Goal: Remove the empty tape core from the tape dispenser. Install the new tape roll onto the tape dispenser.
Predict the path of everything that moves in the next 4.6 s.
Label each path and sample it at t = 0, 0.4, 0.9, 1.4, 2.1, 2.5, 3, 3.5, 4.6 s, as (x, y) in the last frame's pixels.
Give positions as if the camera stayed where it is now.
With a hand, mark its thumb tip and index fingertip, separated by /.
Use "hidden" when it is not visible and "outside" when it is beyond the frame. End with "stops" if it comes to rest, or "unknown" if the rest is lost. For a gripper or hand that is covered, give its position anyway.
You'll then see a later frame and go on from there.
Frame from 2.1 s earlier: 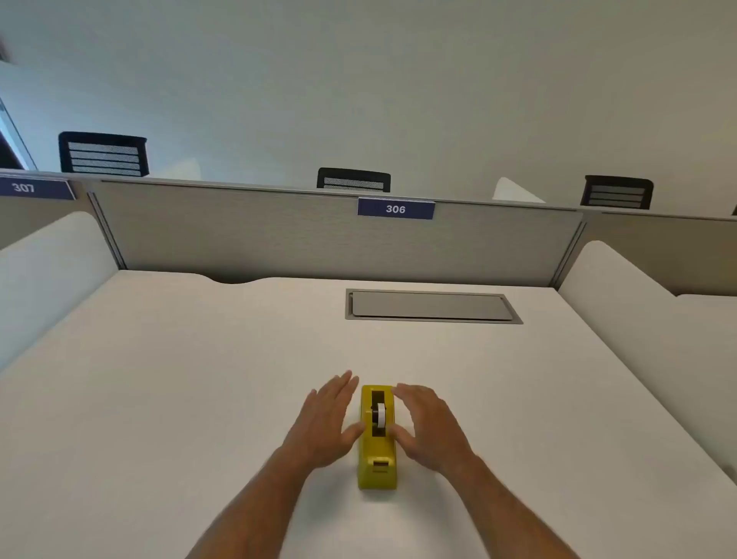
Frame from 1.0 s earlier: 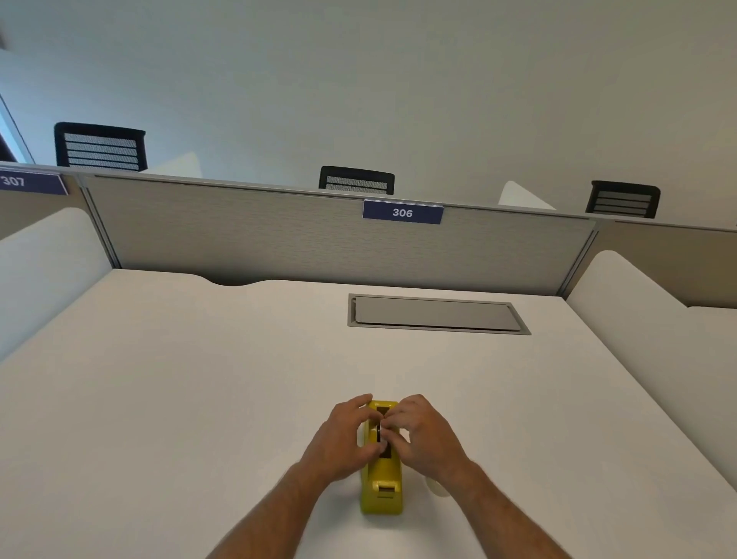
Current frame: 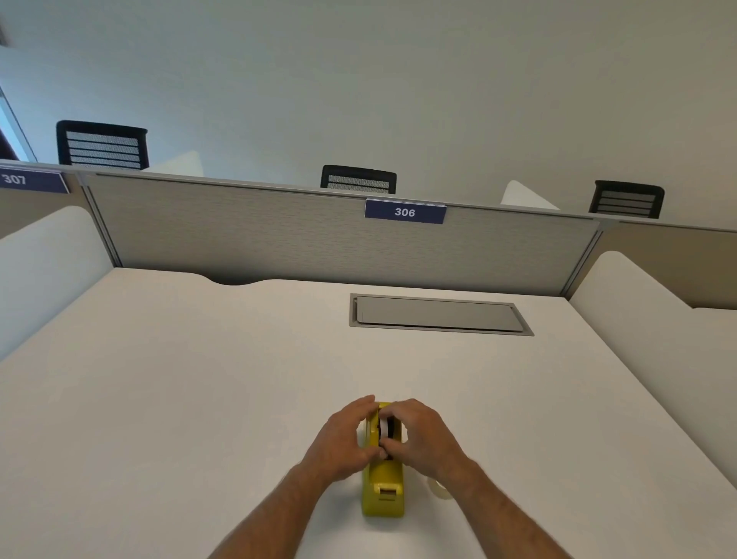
empty white tape core: (383, 428) (387, 416) (388, 404) (400, 414) (406, 422) (440, 432) (440, 445) (440, 443) hidden
full roll of clear tape: (441, 486) (441, 486) (441, 486) (441, 486) (441, 486) (441, 486) (441, 486) (441, 486) (408, 421)
left hand: (388, 452)/(380, 400) (391, 432)/(387, 394) (393, 422)/(393, 392) (394, 423)/(403, 401) (394, 422)/(398, 399) (392, 425)/(390, 403) (394, 426)/(393, 407) (392, 426)/(389, 408) (398, 429)/(398, 408)
right hand: (379, 440)/(378, 414) (384, 428)/(380, 400) (400, 416)/(394, 397) (394, 422)/(397, 403) (401, 417)/(399, 401) (440, 426)/(435, 425) (452, 443)/(445, 438) (418, 461)/(453, 453) (402, 441)/(407, 405)

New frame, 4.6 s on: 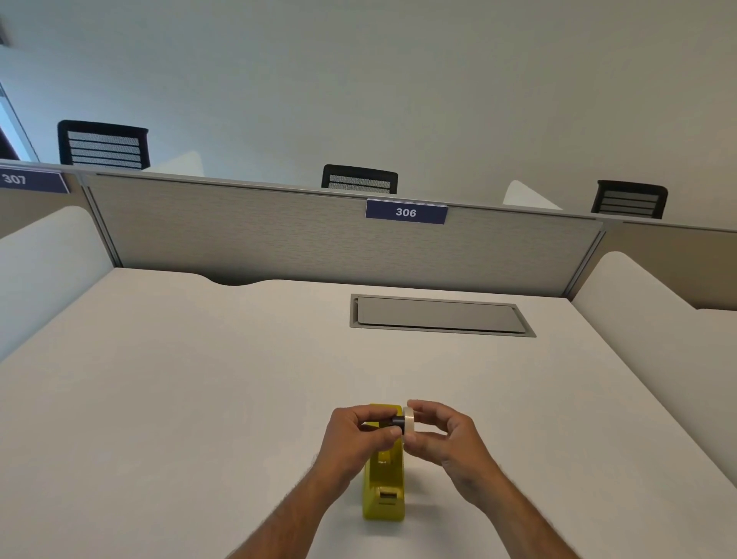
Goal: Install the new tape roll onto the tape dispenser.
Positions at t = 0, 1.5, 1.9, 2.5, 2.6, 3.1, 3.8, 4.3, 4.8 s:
full roll of clear tape: (409, 424) (387, 432) stops
left hand: (398, 432)/(398, 411) (381, 438)/(379, 411) (379, 432)/(377, 393) (383, 428)/(372, 378) (381, 429)/(375, 381) (380, 441)/(387, 421) (387, 447)/(390, 414) (391, 450)/(387, 418) (391, 452)/(386, 419)
right hand: (402, 445)/(407, 408) (388, 440)/(384, 422) (394, 439)/(387, 425) (396, 434)/(394, 414) (396, 435)/(392, 416) (396, 446)/(387, 426) (385, 447)/(381, 431) (386, 444)/(386, 432) (383, 440)/(382, 425)

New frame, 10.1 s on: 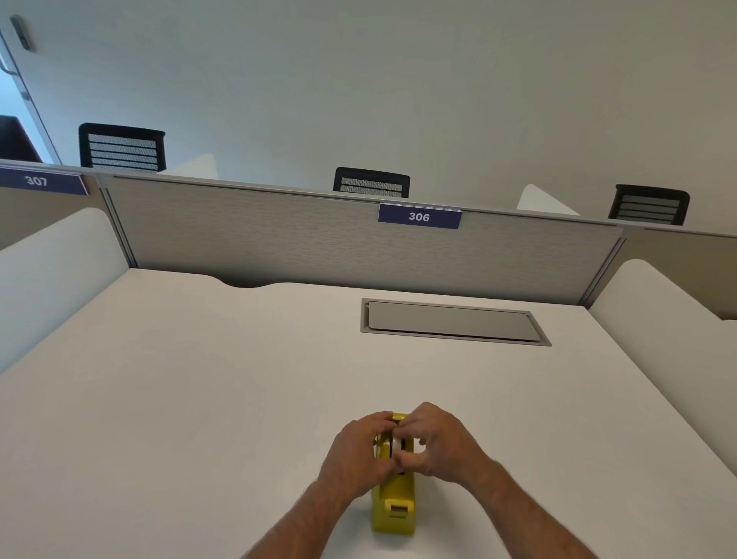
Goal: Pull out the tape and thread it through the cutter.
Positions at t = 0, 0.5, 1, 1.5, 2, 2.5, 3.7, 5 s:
left hand: (408, 464)/(404, 424) (408, 466)/(402, 424) (408, 469)/(401, 427) (408, 469)/(405, 429) (409, 470)/(405, 428) (409, 470)/(403, 428) (394, 490)/(390, 415) (395, 489)/(389, 415)
right hand: (395, 451)/(391, 442) (398, 442)/(390, 438) (399, 448)/(395, 446) (399, 431)/(401, 431) (399, 433)/(399, 425) (404, 423)/(402, 415) (401, 465)/(403, 462) (394, 538)/(402, 528)

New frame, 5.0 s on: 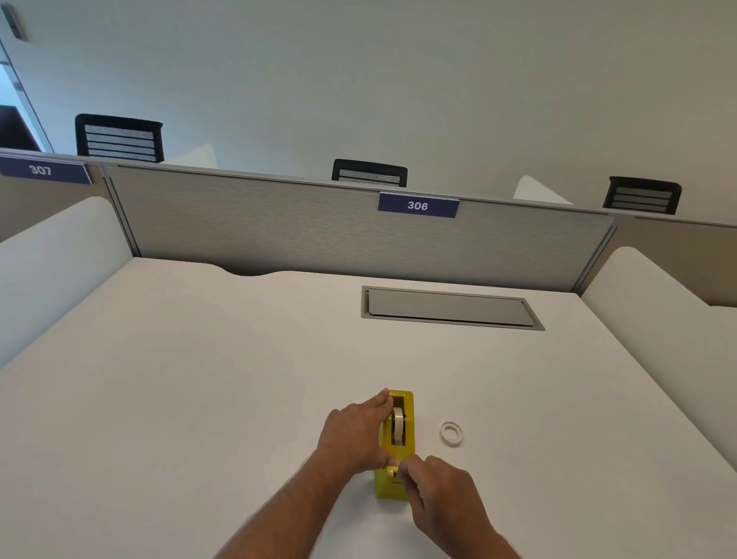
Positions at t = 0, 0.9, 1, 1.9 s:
right hand: (397, 501)/(404, 490) (393, 513)/(397, 498) (394, 515)/(397, 495) (395, 528)/(399, 494)

